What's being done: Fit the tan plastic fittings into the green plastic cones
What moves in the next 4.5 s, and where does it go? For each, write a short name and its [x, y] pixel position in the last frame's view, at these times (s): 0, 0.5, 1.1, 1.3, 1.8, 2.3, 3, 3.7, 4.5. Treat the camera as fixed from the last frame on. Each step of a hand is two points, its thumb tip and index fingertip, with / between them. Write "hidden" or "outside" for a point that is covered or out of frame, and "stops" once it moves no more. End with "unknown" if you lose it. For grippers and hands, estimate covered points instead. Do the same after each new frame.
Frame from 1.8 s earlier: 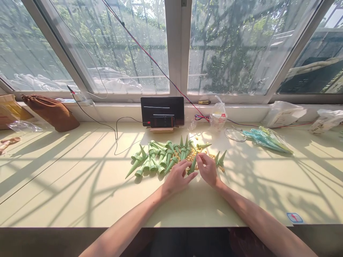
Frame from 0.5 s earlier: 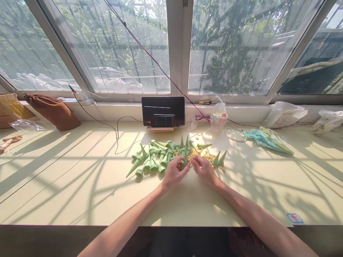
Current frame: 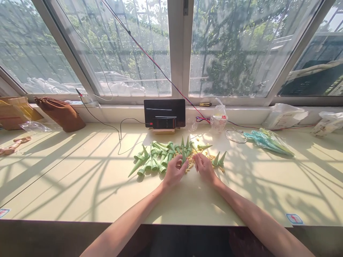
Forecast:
green plastic cone: [184, 157] [178, 158] [122, 158] [123, 158] [124, 159] [127, 160] stops
green plastic cone: hidden [182, 169] [182, 169] [182, 169] [182, 169] [182, 169] [187, 163] [190, 164] [180, 155]
left hand: [190, 161]/[188, 163] [182, 162]/[180, 163] [127, 160]/[124, 161] [130, 160]/[127, 161] [131, 162]/[127, 160] [160, 157]/[159, 158] [188, 165]/[185, 167] [193, 159]/[190, 162] [188, 152]/[188, 157]
right hand: [195, 155]/[194, 162] [191, 160]/[192, 166] [191, 161]/[191, 167] [191, 162]/[192, 167] [190, 162]/[192, 167] [190, 161]/[191, 166] [191, 159]/[190, 160] [195, 156]/[194, 153] [197, 154]/[197, 151]

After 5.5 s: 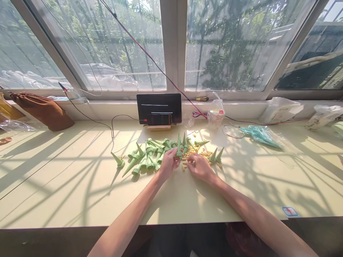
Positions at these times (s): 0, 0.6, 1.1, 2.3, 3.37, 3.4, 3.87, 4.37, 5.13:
green plastic cone: [179, 149] [178, 150] [181, 151] [183, 149] stops
small tan plastic fitting: [187, 161] [189, 156] [190, 151] [189, 152] [188, 154] [188, 154] hidden hidden hidden
left hand: [179, 147]/[183, 151] [179, 147]/[181, 150] [181, 148]/[181, 154] [185, 151]/[184, 155] stops
right hand: [189, 163]/[188, 163] [190, 156]/[190, 161] [191, 153]/[191, 156] [190, 155]/[188, 150] [189, 155]/[188, 153] [189, 155]/[188, 154] [190, 155]/[190, 162] [190, 155]/[189, 162] [187, 157]/[191, 163]

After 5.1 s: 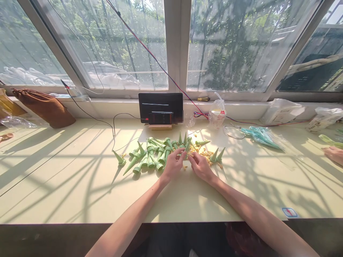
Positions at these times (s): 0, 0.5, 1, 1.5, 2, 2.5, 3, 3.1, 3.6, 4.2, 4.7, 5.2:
left hand: [187, 152]/[187, 150] [186, 151]/[185, 160] [185, 149]/[187, 155] [187, 152]/[187, 151] [189, 154]/[190, 151] [188, 153]/[188, 151] [186, 151]/[183, 161] [186, 151]/[183, 162] [187, 152]/[187, 160] [189, 155]/[190, 152] [188, 154]/[187, 152] [187, 154]/[186, 157]

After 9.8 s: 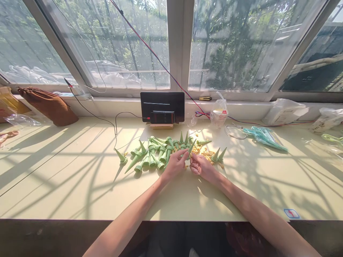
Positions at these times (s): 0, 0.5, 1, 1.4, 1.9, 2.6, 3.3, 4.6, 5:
left hand: [189, 153]/[191, 151] [188, 150]/[189, 154] [190, 152]/[191, 156] [191, 155]/[190, 150] [191, 156]/[191, 151] [192, 157]/[193, 151] [191, 155]/[191, 149] [189, 153]/[185, 165] [191, 154]/[192, 159]
right hand: [192, 152]/[193, 163] [191, 154]/[190, 158] [192, 154]/[194, 161] [193, 154]/[194, 160] [193, 154]/[196, 161] [194, 152]/[198, 161] [194, 151]/[196, 159] [189, 160]/[196, 168] [192, 157]/[194, 165]

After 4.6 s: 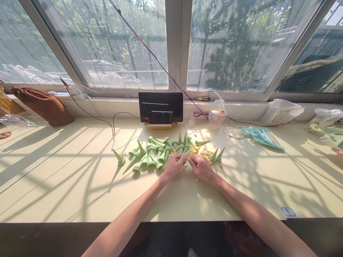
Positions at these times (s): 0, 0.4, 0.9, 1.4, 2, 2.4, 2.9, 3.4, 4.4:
green plastic cone: [188, 153] [189, 152] [190, 151] [189, 152] [189, 152] [191, 152] [191, 152] [188, 152] [189, 165]
left hand: [187, 154]/[183, 166] [189, 154]/[191, 159] [189, 156]/[190, 151] [189, 156]/[189, 153] [189, 155]/[191, 153] [190, 156]/[189, 166] [191, 157]/[189, 166] [190, 154]/[190, 157] [192, 160]/[190, 164]
right hand: [188, 160]/[194, 168] [190, 157]/[193, 165] [190, 154]/[193, 163] [190, 156]/[193, 165] [190, 157]/[195, 166] [189, 160]/[196, 166] [189, 160]/[196, 166] [191, 155]/[195, 163] [196, 151]/[196, 155]

